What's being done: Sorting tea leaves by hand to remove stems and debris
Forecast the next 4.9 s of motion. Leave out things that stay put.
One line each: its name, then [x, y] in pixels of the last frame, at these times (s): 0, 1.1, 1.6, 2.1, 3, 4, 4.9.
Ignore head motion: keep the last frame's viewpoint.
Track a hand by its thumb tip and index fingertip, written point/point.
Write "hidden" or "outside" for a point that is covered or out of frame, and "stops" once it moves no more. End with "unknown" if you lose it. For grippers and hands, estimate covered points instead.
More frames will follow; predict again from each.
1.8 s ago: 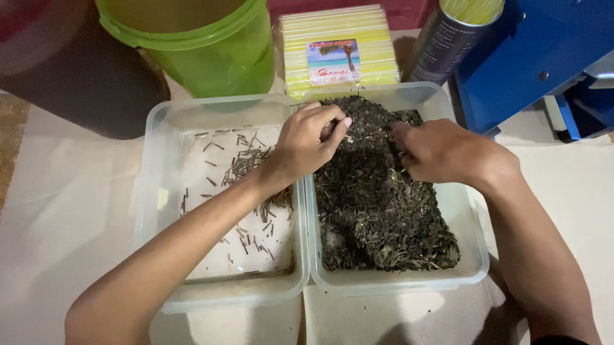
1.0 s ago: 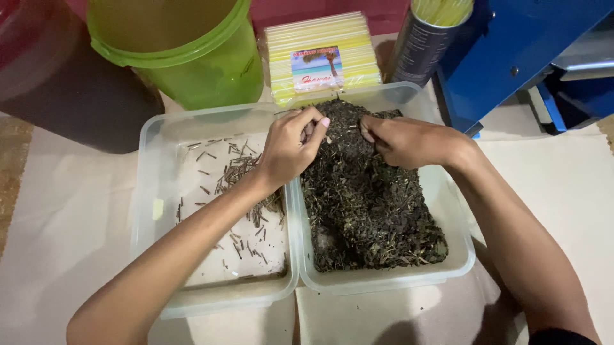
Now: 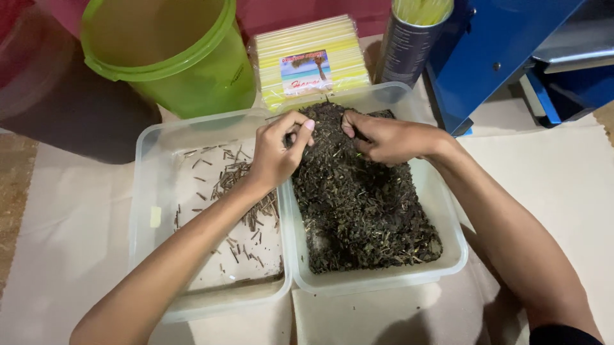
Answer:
green plastic spoon: hidden [344, 131] [345, 102] [322, 97] [329, 122] [335, 210] [325, 115]
small bunch of thin tea stems: hidden [318, 123] [320, 125] [314, 124] [303, 120] stops
left hand: [312, 124]/[314, 138] [319, 130]/[316, 127] [314, 129]/[318, 122] [310, 127]/[311, 132] [298, 124]/[298, 131] [301, 125]/[303, 134] [296, 121]/[298, 130]
right hand: [352, 134]/[349, 133] [389, 106]/[385, 102] [379, 104]/[374, 95] [366, 109]/[358, 92] [376, 123]/[347, 113] [355, 207]/[355, 209] [353, 118]/[346, 114]

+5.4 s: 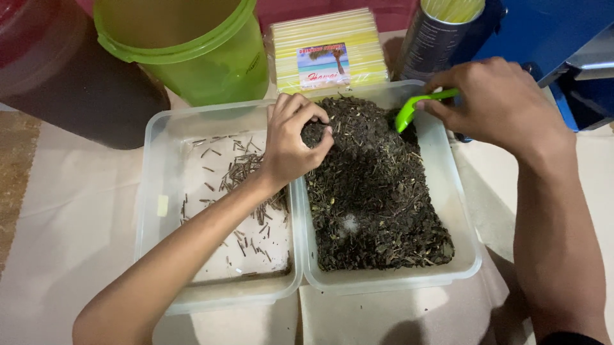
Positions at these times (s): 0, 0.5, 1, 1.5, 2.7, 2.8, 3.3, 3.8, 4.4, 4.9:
green plastic spoon: [413, 103] [416, 103] [403, 81] stops
left hand: [328, 130]/[326, 125] [343, 138]/[343, 117] [337, 140]/[336, 125] [332, 145]/[333, 129] [334, 147]/[334, 137] [336, 146]/[335, 137] [334, 128]/[329, 126] stops
right hand: [426, 105]/[428, 88] [413, 87]/[429, 84] [375, 109]/[375, 97] [351, 150]/[351, 121] [354, 139]/[354, 121] [354, 139]/[355, 122] [349, 124]/[340, 113] [344, 125]/[339, 119] [344, 126]/[340, 118] [346, 127]/[343, 126]

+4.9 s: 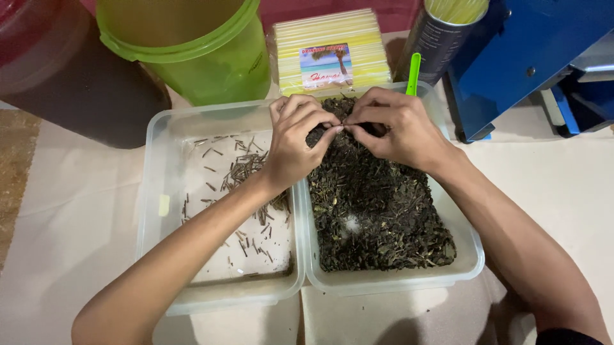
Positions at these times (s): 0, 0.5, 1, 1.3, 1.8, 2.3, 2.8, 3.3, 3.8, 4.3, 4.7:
small bunch of thin tea stems: [342, 125] [344, 119] [341, 119] [337, 110] [340, 116] [341, 118] [341, 116] [343, 115] [343, 117] [342, 115] [336, 110]
left hand: [340, 125]/[337, 125] [338, 124]/[337, 122] [336, 120]/[336, 120] [328, 116]/[334, 113] [332, 120]/[337, 116] [335, 121]/[339, 120] [333, 119]/[337, 117] [332, 120]/[336, 120] [334, 120]/[336, 119] [334, 121]/[337, 119] [327, 114]/[330, 112]
right hand: [350, 127]/[347, 126] [353, 124]/[347, 119] [348, 122]/[345, 119] [354, 116]/[349, 116] [347, 122]/[346, 120] [347, 118]/[346, 119] [367, 89]/[374, 103] [360, 102]/[362, 111] [370, 93]/[376, 109] [367, 97]/[384, 116] [351, 137]/[356, 117]

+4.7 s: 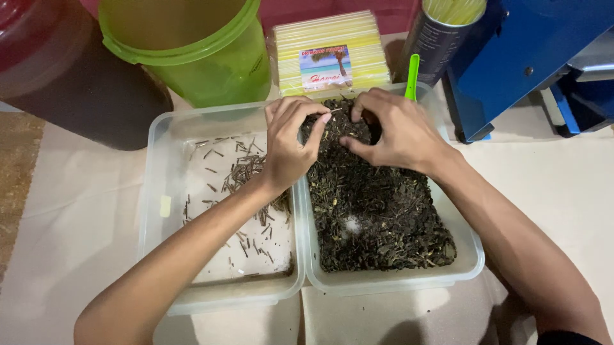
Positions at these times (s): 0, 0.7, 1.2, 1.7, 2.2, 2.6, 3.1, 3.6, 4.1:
small bunch of thin tea stems: [335, 111] [335, 111] [335, 113] [339, 116] [339, 119] stops
left hand: [326, 115]/[329, 113] [327, 117]/[330, 115] [328, 118]/[332, 114] [330, 121]/[334, 119] [331, 122]/[336, 118] [331, 125]/[336, 118] [329, 126]/[335, 121] stops
right hand: [349, 138]/[354, 118] [354, 117]/[348, 112] [354, 110]/[349, 106] [350, 119]/[343, 117] [346, 123]/[343, 120] [349, 121]/[344, 117] [348, 123]/[344, 119] [348, 128]/[348, 124] [348, 126]/[345, 124]

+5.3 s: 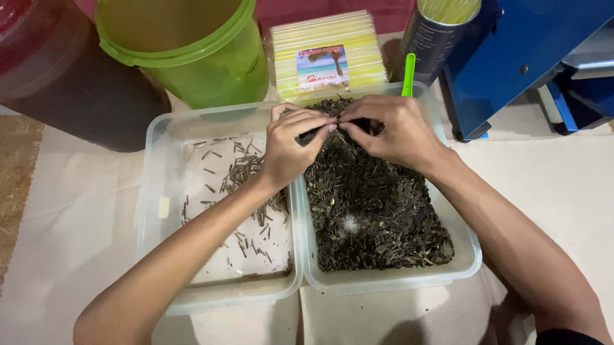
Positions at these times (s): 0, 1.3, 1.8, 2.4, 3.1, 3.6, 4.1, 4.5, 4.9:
left hand: [329, 126]/[333, 124] [333, 130]/[333, 99] [331, 126]/[337, 108] [325, 124]/[330, 110] [329, 127]/[334, 112] [331, 125]/[336, 120] stops
right hand: [345, 126]/[340, 124] [344, 130]/[339, 128] [346, 127]/[341, 120] [353, 109]/[345, 103] [343, 129]/[336, 124] [344, 125]/[335, 121] [347, 125]/[339, 122] stops

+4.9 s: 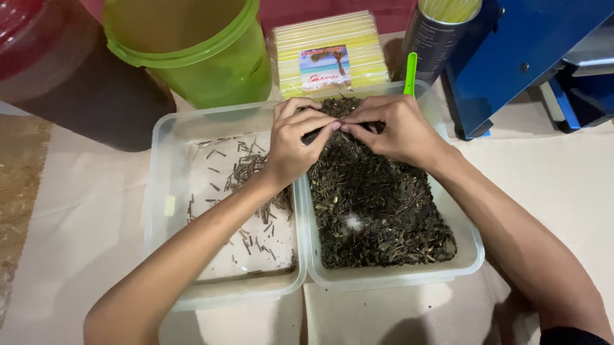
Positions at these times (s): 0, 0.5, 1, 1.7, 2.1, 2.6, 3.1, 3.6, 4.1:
green plastic spoon: [410, 82] [410, 82] [410, 82] [410, 82] [410, 82] [410, 82] [410, 82] [410, 82] [406, 103]
small bunch of thin tea stems: [340, 122] [332, 114] [252, 164] hidden hidden hidden hidden hidden hidden
left hand: [335, 123]/[337, 123] [328, 118]/[336, 111] [242, 168]/[249, 157] [290, 126]/[294, 113] [271, 123]/[285, 108] [269, 119]/[288, 112] [249, 146]/[253, 143] [278, 150]/[281, 141] [330, 141]/[329, 132]
right hand: [349, 127]/[343, 124] [339, 125]/[335, 121] [265, 168]/[257, 160] [342, 104]/[340, 95] [332, 107]/[329, 97] [304, 113]/[296, 111] [274, 143]/[264, 142] [293, 138]/[287, 132] [405, 87]/[437, 86]

